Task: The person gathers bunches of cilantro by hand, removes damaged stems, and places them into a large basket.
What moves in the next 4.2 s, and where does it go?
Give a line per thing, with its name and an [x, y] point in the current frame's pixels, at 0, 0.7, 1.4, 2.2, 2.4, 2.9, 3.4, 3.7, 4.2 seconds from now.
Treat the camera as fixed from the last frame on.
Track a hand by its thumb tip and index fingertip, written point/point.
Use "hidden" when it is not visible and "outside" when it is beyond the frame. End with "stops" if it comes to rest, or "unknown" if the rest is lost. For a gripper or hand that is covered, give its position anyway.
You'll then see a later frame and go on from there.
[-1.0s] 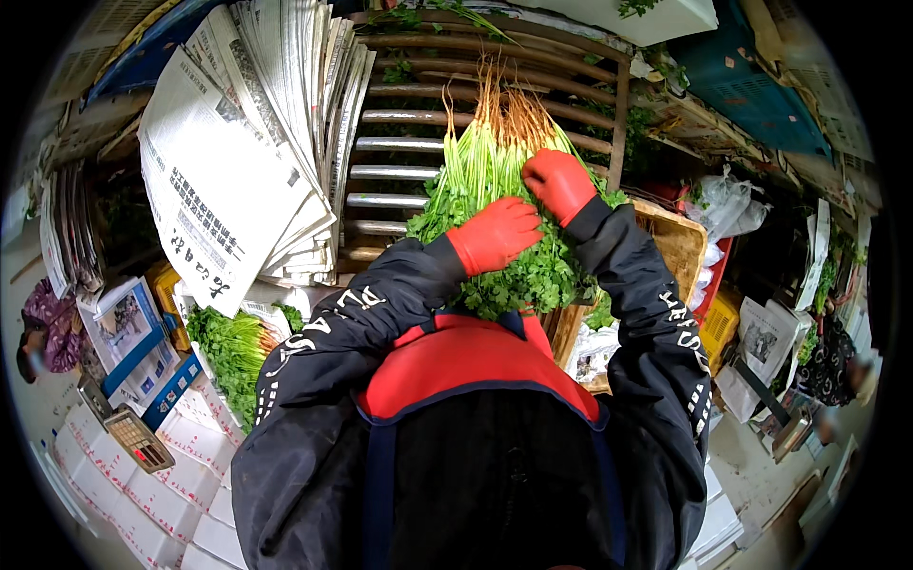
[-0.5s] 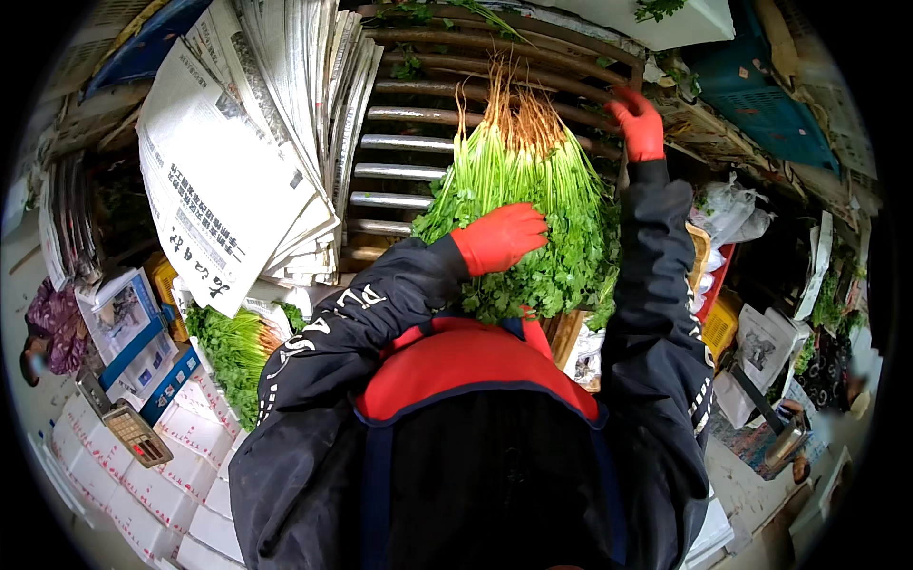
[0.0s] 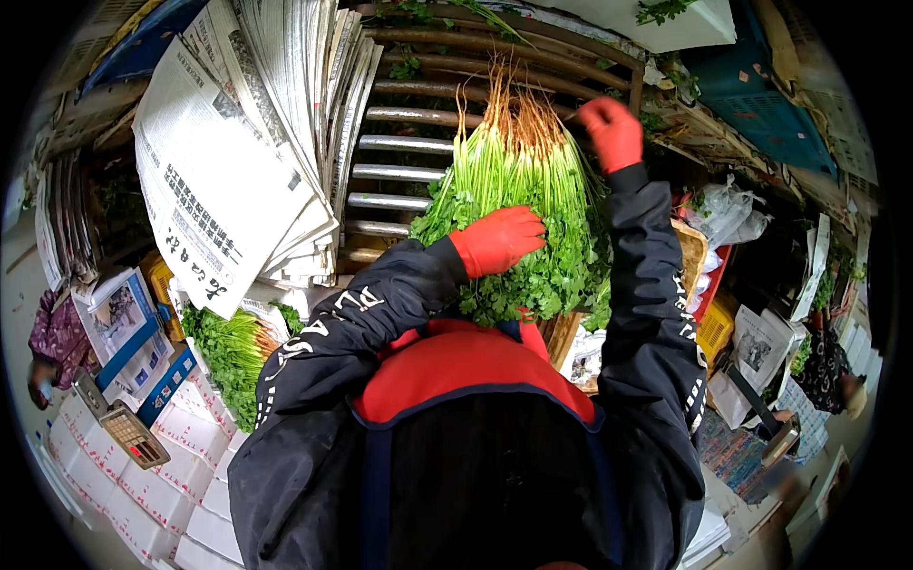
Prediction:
single cilantro stem: hidden hidden [544, 222] [521, 298] [569, 319] hidden hidden hidden hidden
left hand: [520, 252]/[541, 244] [518, 251]/[543, 245] [548, 180]/[561, 175] [543, 215]/[564, 207] [544, 214]/[564, 204] [535, 198]/[522, 195] [488, 175]/[453, 156] [497, 186]/[465, 178] [498, 179]/[465, 173]
right hand: [587, 115]/[590, 109] [544, 168]/[550, 163] [540, 218]/[542, 210] [522, 297]/[520, 292] [650, 322]/[648, 305] [570, 185]/[588, 162] [568, 194]/[584, 168] [543, 200]/[569, 164] [498, 131]/[513, 130]

